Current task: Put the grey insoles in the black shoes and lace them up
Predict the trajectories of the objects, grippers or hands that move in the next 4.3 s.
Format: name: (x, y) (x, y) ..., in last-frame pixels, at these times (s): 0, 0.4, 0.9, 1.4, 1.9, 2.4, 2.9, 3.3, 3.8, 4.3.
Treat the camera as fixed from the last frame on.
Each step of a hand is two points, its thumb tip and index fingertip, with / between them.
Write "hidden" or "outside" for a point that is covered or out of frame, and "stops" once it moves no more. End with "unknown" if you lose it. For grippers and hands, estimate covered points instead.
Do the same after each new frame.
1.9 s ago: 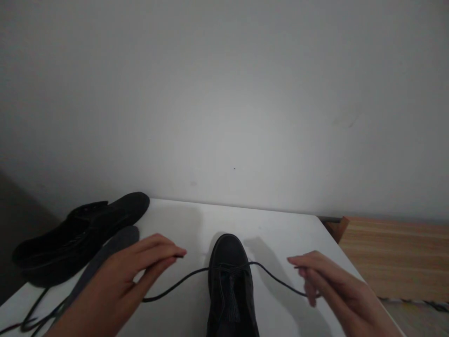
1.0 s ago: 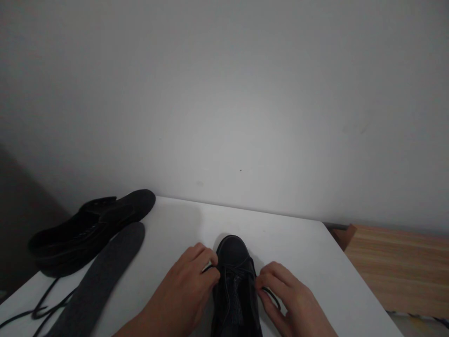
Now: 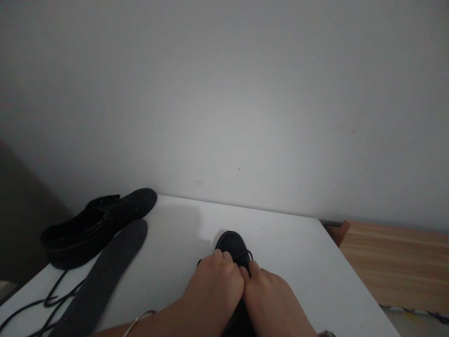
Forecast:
black shoelace: (246, 258) (238, 261) (225, 279) (234, 267) (236, 267) (235, 265) (236, 268) (263, 293) (344, 325) (233, 268)
left hand: (226, 273)/(230, 283) (229, 266)/(232, 276) (176, 184)/(177, 180) (225, 284)/(215, 284) (223, 274)/(215, 290) (222, 295)/(208, 313) (222, 265)/(224, 274) (317, 324)/(314, 316) (319, 305)/(337, 325) (167, 211)/(181, 214)
right hand: (254, 281)/(240, 285) (250, 274)/(239, 277) (428, 214)/(427, 212) (259, 278)/(261, 272) (259, 278)/(258, 296) (266, 294)/(270, 321) (276, 281)/(268, 266) (341, 249)/(307, 260) (260, 239)/(248, 242) (293, 250)/(292, 256)

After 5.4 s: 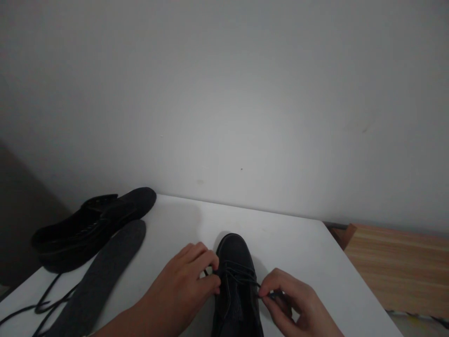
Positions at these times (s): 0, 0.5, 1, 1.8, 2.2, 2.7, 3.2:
left hand: (218, 279)/(217, 289) (209, 290)/(226, 294) (216, 291)/(233, 296) (228, 286)/(233, 290) (223, 280)/(228, 285) (226, 272)/(232, 274) (217, 279)/(227, 281)
right hand: (263, 299)/(261, 301) (263, 301)/(253, 300) (251, 297)/(240, 298) (259, 298)/(248, 297) (256, 297)/(246, 298) (256, 292)/(246, 293) (253, 292)/(243, 292)

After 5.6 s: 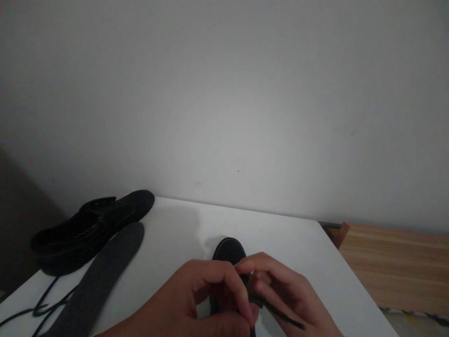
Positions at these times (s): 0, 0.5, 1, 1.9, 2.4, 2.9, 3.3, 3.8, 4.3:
black shoe: (229, 256) (229, 256) (229, 256) (229, 256) (229, 256) (232, 291) (233, 289) (237, 287) (237, 287)
black shoelace: (267, 305) (232, 287) (231, 281) (232, 282) (233, 282) (233, 281) (234, 275) (243, 281) (239, 283)
left hand: (256, 333)/(248, 329) (220, 268)/(225, 258) (193, 248)/(197, 256) (202, 294)/(207, 313) (211, 298)/(219, 305) (219, 314)/(232, 303) (216, 304)/(225, 309) (237, 272)/(239, 277) (248, 289)/(251, 297)
right hand: (256, 283)/(238, 279) (257, 299)/(242, 301) (267, 326)/(258, 332) (263, 309)/(255, 316) unknown

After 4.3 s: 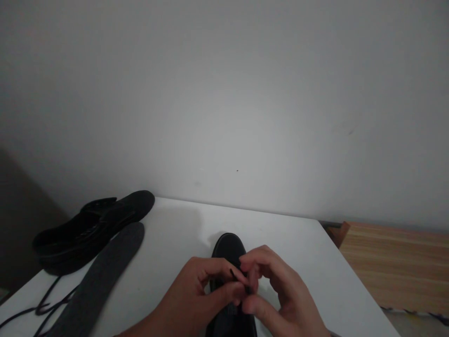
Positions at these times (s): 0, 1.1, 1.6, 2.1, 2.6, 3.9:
black shoelace: (237, 282) (235, 275) (235, 282) (247, 284) (247, 281) (240, 270)
left hand: (246, 287)/(249, 295) (226, 326)/(252, 317) (220, 310)/(218, 312) (249, 313)/(241, 301) (244, 318)/(247, 332) (246, 299)/(246, 315)
right hand: (241, 291)/(240, 273) (247, 277)/(247, 278) (265, 267)/(262, 266) (249, 284)/(243, 289) (257, 260)/(257, 264) (241, 286)/(238, 291)

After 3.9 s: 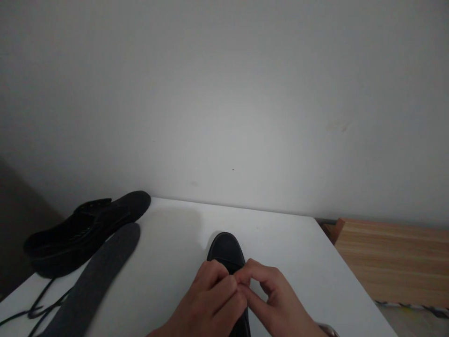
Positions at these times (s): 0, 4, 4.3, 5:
black shoelace: (232, 269) (318, 233) stops
black shoe: (86, 234) (210, 297) (211, 293) outside
grey insole: (96, 279) hidden (98, 287) (174, 284)
right hand: (235, 284)/(232, 289) (224, 276)/(215, 271) (220, 245)/(214, 244) (204, 332)/(204, 285)

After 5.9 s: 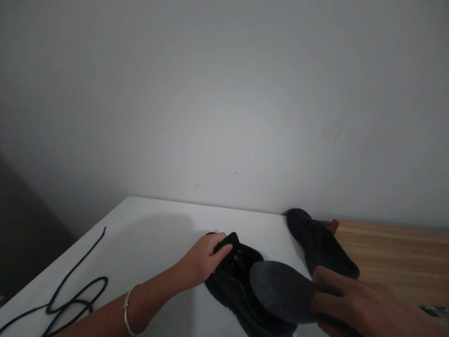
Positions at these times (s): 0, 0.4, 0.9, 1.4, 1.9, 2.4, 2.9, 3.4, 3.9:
black shoe: (241, 286) (241, 284) (236, 281) (235, 282) (234, 271) (238, 267) (237, 269) (233, 271) (235, 277)
grey insole: (295, 295) (247, 273) hidden hidden hidden hidden hidden hidden hidden
black shoelace: (65, 301) (65, 301) (65, 301) (65, 301) (65, 301) (65, 301) (65, 301) (61, 311) (114, 316)
left hand: (234, 244)/(227, 256) (235, 245)/(230, 256) (235, 246)/(229, 258) (235, 246)/(228, 258) (237, 235)/(232, 246) (242, 231)/(243, 238) (234, 277)/(244, 255) (102, 238)/(89, 246) (169, 241)/(166, 249)
right hand: (322, 315)/(311, 325) (266, 290)/(257, 299) (255, 282)/(247, 289) (246, 282)/(236, 288) (250, 289)/(247, 303) (240, 304)/(238, 296) (254, 265)/(241, 256) (252, 269)/(241, 265) (229, 278)/(216, 269)

